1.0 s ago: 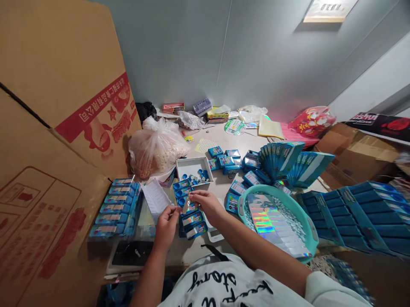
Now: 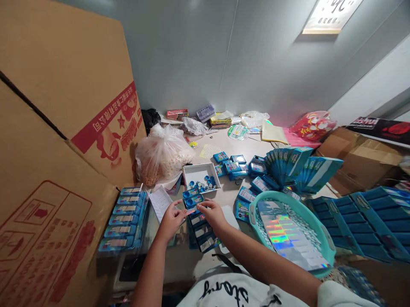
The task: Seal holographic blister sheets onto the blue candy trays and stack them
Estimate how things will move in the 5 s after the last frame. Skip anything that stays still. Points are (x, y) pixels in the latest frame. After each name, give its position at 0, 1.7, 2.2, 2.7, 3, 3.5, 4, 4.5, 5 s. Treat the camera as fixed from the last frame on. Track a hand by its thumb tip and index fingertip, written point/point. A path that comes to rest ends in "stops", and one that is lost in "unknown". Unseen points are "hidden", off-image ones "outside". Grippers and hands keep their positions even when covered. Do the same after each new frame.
holographic sticker sheet: (288, 235) (287, 230) (350, 251) (314, 274) (295, 223) (289, 231) (287, 224) stops
holographic sticker strip: hidden hidden hidden hidden hidden (228, 252) (230, 254) (251, 251) (230, 224)
left hand: (188, 210)/(185, 203) (238, 235)/(232, 230) (337, 237)/(355, 225) (291, 267)/(310, 261) (275, 259)/(274, 262) (224, 249)/(217, 244) (244, 258)/(221, 239) (263, 263)/(236, 231) (233, 229)/(228, 233)
right hand: (197, 205)/(198, 207) (308, 229)/(307, 228) (346, 238)/(323, 229) (337, 253)/(310, 247) (315, 204)/(295, 196) (296, 217)/(289, 213) (278, 220)/(266, 213) (263, 256)/(260, 258) (235, 218)/(236, 219)

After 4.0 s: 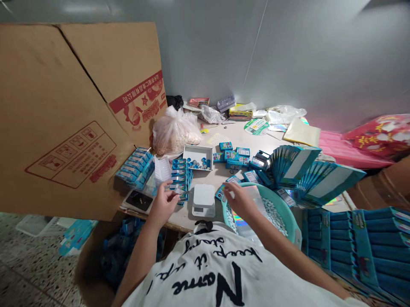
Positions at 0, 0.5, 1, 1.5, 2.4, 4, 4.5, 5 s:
holographic sticker sheet: (251, 209) (251, 209) (251, 209) (251, 209) (251, 209) (248, 208) (257, 219) (270, 240)
holographic sticker strip: (173, 191) (185, 193) (181, 176) (173, 165) (175, 160) hidden hidden hidden
left hand: (180, 196)/(173, 183) (189, 202)/(185, 182) (181, 179)/(182, 184) (173, 164)/(170, 171) (173, 160)/(174, 165) unknown
right hand: (226, 191)/(222, 185) (190, 197)/(187, 197) (183, 171)/(186, 174) (175, 160)/(178, 164) (177, 157)/(179, 159) (267, 204)/(269, 201) (266, 198)/(262, 196) (277, 209)/(262, 208)

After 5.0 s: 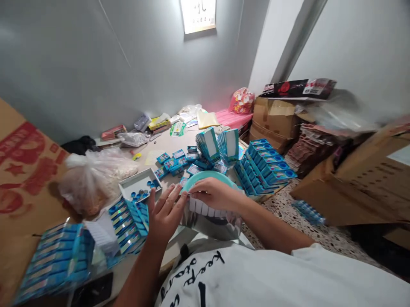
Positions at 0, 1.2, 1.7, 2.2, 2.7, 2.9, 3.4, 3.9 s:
holographic sticker sheet: (211, 217) hidden (200, 195) stops
holographic sticker strip: hidden (98, 253) (89, 249) (88, 230) (100, 215) (103, 216) (106, 215) (113, 213)
left hand: (180, 205)/(188, 196) (93, 251)/(95, 255) (76, 247)/(72, 244) (84, 229)/(96, 219) (94, 218)/(104, 219) (93, 216)/(102, 217) (97, 219)/(99, 214) (107, 217)/(112, 213)

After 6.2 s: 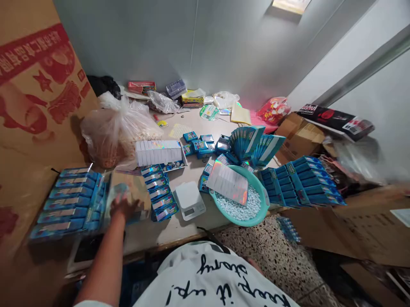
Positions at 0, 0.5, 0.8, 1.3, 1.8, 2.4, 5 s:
clear plastic sleeve: (128, 194) (125, 196) (96, 179) (157, 208) (204, 211) (221, 275) hidden

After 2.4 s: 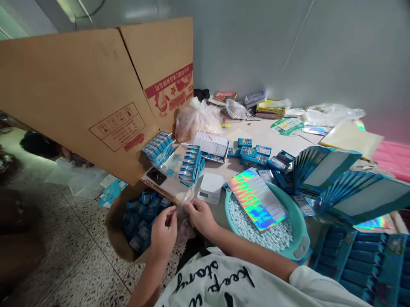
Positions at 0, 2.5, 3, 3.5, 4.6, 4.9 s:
clear plastic sleeve: (184, 213) hidden (157, 215) (167, 221) (172, 193) (165, 190)

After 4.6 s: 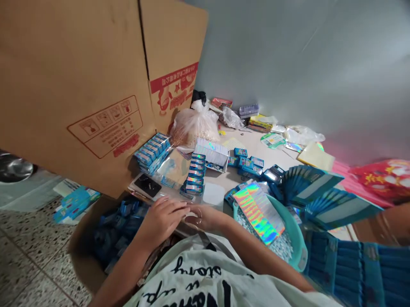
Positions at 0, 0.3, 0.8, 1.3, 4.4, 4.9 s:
clear plastic sleeve: (195, 220) (182, 214) (155, 208) (127, 215) (230, 204) (284, 182)
left hand: (182, 215)/(193, 209) (169, 205)/(178, 202) (137, 209)/(143, 205) (108, 220)/(117, 214) (252, 225)/(253, 210) (290, 229)/(301, 226)
right hand: (185, 219)/(176, 216) (189, 205)/(184, 203) (201, 202)/(191, 206) (199, 189)/(190, 183) unknown

